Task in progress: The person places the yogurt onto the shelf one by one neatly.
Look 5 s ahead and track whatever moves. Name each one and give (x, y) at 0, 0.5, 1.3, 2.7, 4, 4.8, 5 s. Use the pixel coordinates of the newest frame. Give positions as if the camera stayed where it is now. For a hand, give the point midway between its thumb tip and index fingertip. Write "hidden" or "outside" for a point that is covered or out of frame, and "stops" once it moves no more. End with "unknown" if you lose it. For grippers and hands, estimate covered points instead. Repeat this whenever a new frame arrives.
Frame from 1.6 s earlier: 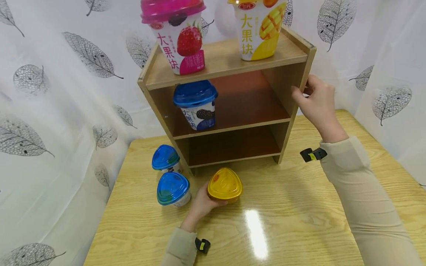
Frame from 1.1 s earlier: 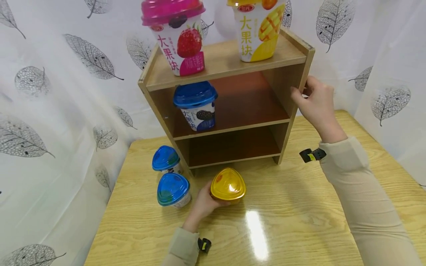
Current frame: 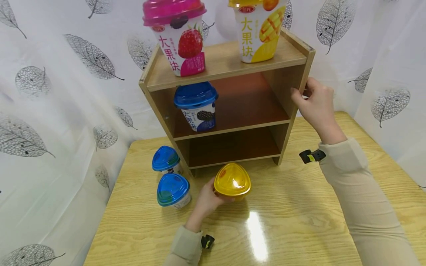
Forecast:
yellow-lidded mango yogurt cup: (232, 182) (238, 175) (245, 153) (256, 107) (258, 101) stops
left hand: (230, 188) (235, 182) (243, 160) (250, 114) (248, 116) (250, 111) (250, 110)

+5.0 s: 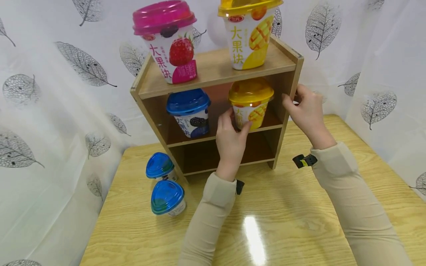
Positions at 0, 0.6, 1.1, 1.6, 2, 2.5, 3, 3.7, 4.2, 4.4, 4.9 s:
left hand: (243, 115) (243, 112) (239, 123) (237, 154) (231, 168) (215, 173) (190, 176) (167, 180) (167, 183) (167, 183) (169, 187)

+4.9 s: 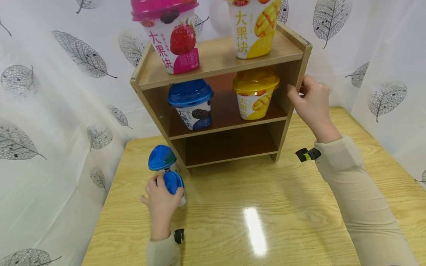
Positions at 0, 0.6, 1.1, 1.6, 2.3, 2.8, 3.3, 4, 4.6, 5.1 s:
blue-lidded yogurt cup: (169, 189) (168, 189) (169, 189) (170, 186) (171, 186) (171, 186) (171, 186) (172, 185) (174, 185) (177, 182)
left hand: (171, 180) (166, 179) (168, 180) (167, 188) (163, 190) (160, 185) (165, 189) (170, 187) (171, 187) (175, 183)

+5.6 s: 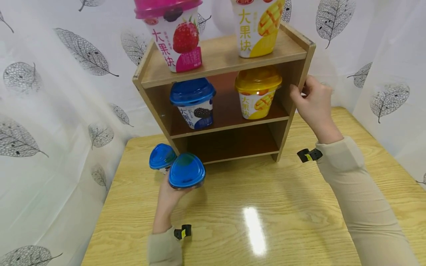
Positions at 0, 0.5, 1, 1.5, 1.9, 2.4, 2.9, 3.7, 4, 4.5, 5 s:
blue-lidded yogurt cup: (186, 172) (195, 161) (201, 152) (203, 150) (203, 150) (203, 150) (203, 150) (204, 147) (206, 146) stops
left hand: (186, 174) (194, 163) (197, 155) (199, 154) (199, 153) (196, 155) (197, 161) (200, 154) (201, 151) stops

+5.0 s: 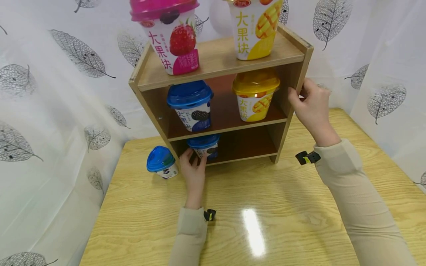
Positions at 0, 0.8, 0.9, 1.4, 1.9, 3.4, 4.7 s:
blue-lidded yogurt cup: (162, 163) (162, 163) (162, 163) (162, 163) (162, 162) (159, 166) (159, 172)
left hand: (197, 152) (175, 162) (168, 160) (157, 150) (161, 153) (159, 152) (157, 160)

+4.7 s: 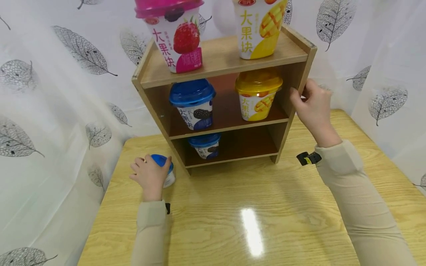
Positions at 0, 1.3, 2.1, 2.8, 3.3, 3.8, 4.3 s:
blue-lidded yogurt cup: (160, 170) (161, 173) (161, 174) (161, 174) (161, 174) (165, 179) (177, 183)
left hand: (158, 158) (158, 165) (155, 170) (159, 177) (160, 176) (165, 180) (175, 184)

